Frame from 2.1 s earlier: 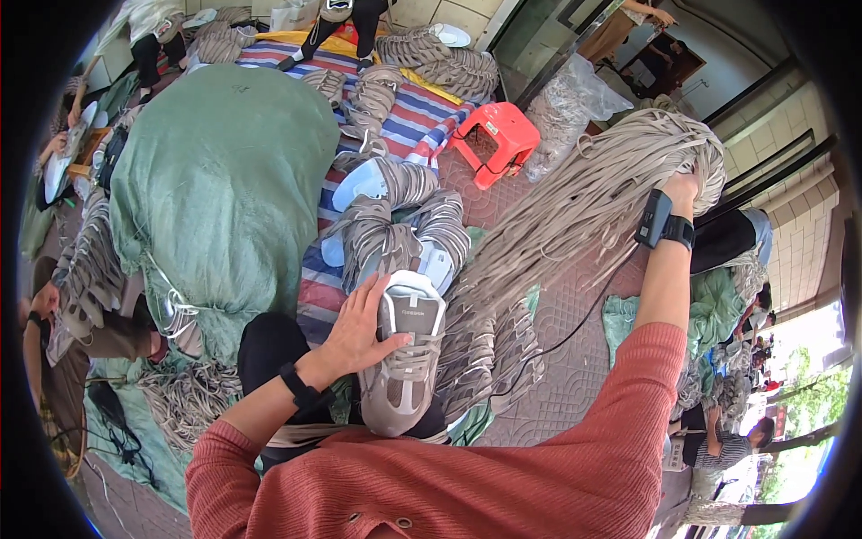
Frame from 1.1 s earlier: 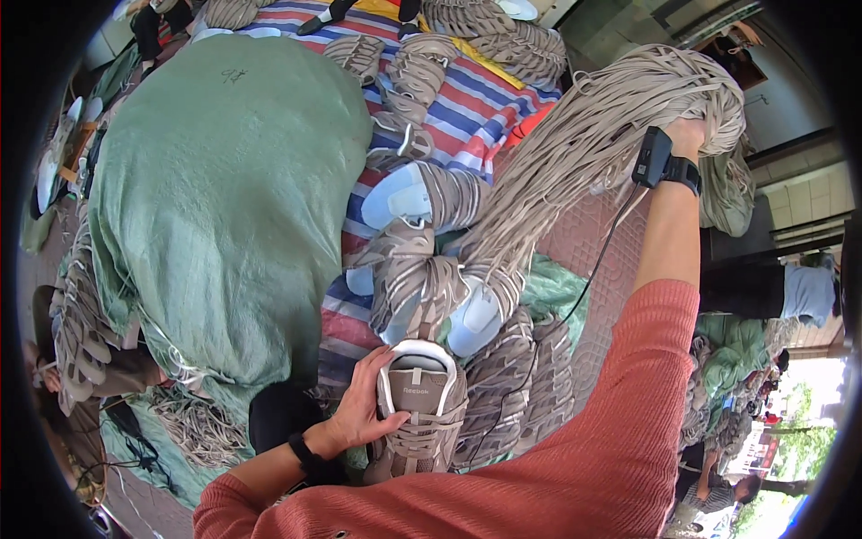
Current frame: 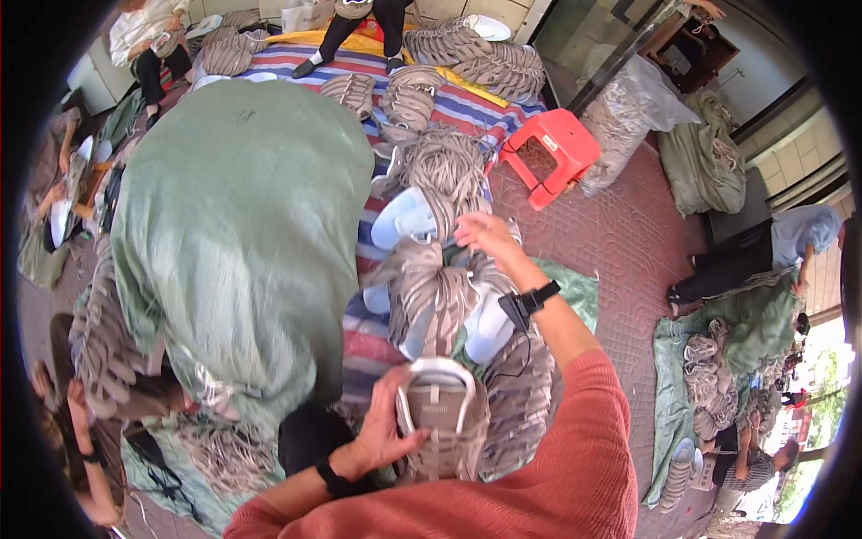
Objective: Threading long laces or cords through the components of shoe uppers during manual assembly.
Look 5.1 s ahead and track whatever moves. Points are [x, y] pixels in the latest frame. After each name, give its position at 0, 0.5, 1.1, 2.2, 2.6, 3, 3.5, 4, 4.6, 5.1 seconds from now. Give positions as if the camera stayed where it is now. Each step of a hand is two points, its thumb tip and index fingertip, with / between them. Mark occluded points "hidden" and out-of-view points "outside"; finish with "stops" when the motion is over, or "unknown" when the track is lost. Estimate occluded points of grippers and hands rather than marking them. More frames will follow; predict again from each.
grey sneaker upper with white collar: [442, 424] [415, 460] [396, 452] [389, 441] [389, 449] [387, 444] [389, 448] [387, 466] [393, 419] [395, 420]
single flat beige shoelace: [442, 451] [420, 440] [401, 431] [396, 419] [387, 435] [388, 431] [392, 432] [394, 444] [361, 452] [386, 434]
left hand: [427, 433]/[408, 374] [392, 436]/[359, 382] [384, 453]/[359, 422] [362, 452]/[374, 436] [362, 414]/[355, 416] [373, 423]/[362, 424] [367, 416]/[367, 408] [383, 418]/[390, 408] [212, 536]/[226, 531] [210, 479]/[204, 470]
right hand: [462, 224]/[458, 224] [418, 371]/[395, 360] [398, 383]/[390, 365] [430, 398]/[433, 400] [405, 425]/[403, 417] [401, 418]/[408, 409] [421, 416]/[427, 410] [444, 397]/[444, 402] [431, 383]/[436, 410] [615, 373]/[609, 362]

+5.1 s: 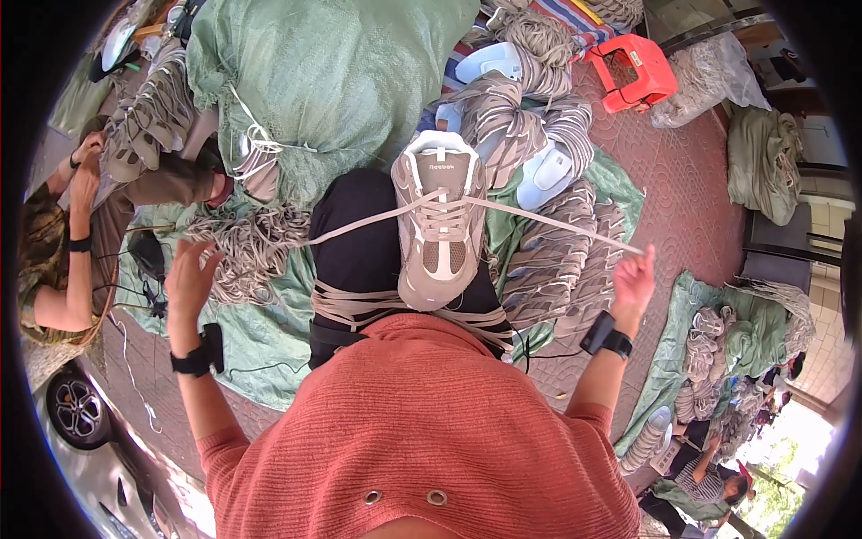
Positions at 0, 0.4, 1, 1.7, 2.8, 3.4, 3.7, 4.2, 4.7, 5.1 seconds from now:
left hand: [213, 255]/[209, 245] [429, 200]/[424, 188] [429, 227]/[426, 226] [422, 183]/[417, 177] [157, 284]/[164, 284] [283, 196]/[284, 179] [395, 191]/[398, 190] [413, 195]/[408, 195] [413, 204]/[400, 193] [413, 206]/[402, 199]
right hand: [653, 254]/[649, 244] [674, 312]/[674, 305] [462, 190]/[459, 186] [458, 189]/[449, 172] [470, 326]/[467, 319] [639, 262]/[635, 256] [597, 169]/[589, 162] [437, 177]/[426, 172] [432, 192]/[429, 189] [617, 131]/[612, 129]

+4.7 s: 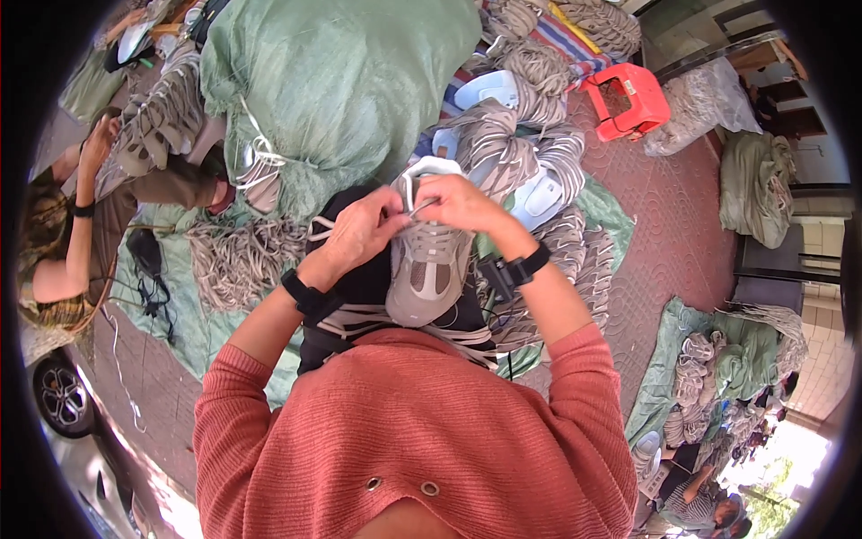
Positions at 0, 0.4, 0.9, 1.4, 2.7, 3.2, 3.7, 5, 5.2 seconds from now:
single flat beige shoelace: [428, 229] [436, 220] [444, 222] [422, 222] [424, 220] [417, 212] [413, 211] [400, 209] [404, 205]
left hand: [403, 224]/[391, 213] [403, 225]/[393, 218] [429, 211]/[436, 198] [239, 176]/[254, 176] [260, 77]/[265, 69] [182, 72]/[188, 73] [239, 54]/[237, 66] [155, 146]/[162, 136] [167, 156]/[172, 148]
right hand: [422, 214]/[420, 210] [602, 157]/[597, 155] [609, 182]/[597, 183] [468, 211]/[461, 213] [463, 204]/[465, 193] [457, 214]/[456, 204] [455, 228]/[451, 223] [405, 258]/[412, 252] [426, 234]/[409, 220]

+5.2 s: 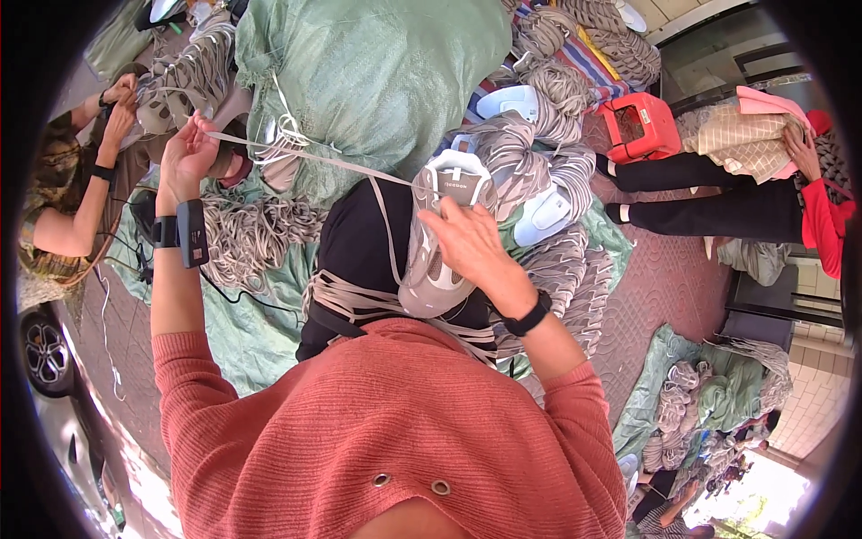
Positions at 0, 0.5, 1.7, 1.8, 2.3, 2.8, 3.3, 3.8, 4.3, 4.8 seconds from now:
single flat beige shoelace: [424, 199] [437, 210] [454, 217] [458, 215] [446, 218] [442, 220] [442, 220] [453, 209] [449, 221] [440, 211]
left hand: [191, 118]/[198, 111] [204, 153]/[210, 151] [398, 207]/[394, 211] [366, 223]/[361, 229] [343, 202]/[342, 205] [415, 204]/[413, 201] [423, 203]/[416, 196] [414, 192]/[412, 187] [450, 197]/[446, 185] [294, 136]/[289, 134]
right hand: [444, 229]/[429, 214] [454, 249]/[451, 245] [631, 273]/[629, 266] [632, 271]/[631, 262] [568, 171]/[560, 162] [452, 191]/[441, 186] [442, 202]/[438, 195] [620, 174]/[617, 175] [497, 207]/[492, 194] [481, 214]/[483, 217]

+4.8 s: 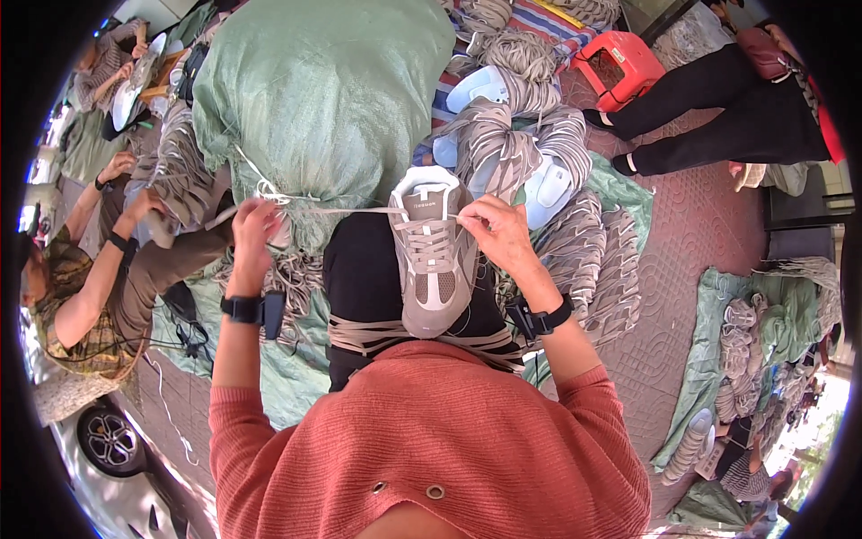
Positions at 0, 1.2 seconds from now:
single flat beige shoelace: [424, 229] [436, 245]
left hand: [269, 202]/[266, 201] [443, 226]/[445, 215]
right hand: [465, 220]/[468, 222] [457, 216]/[453, 189]

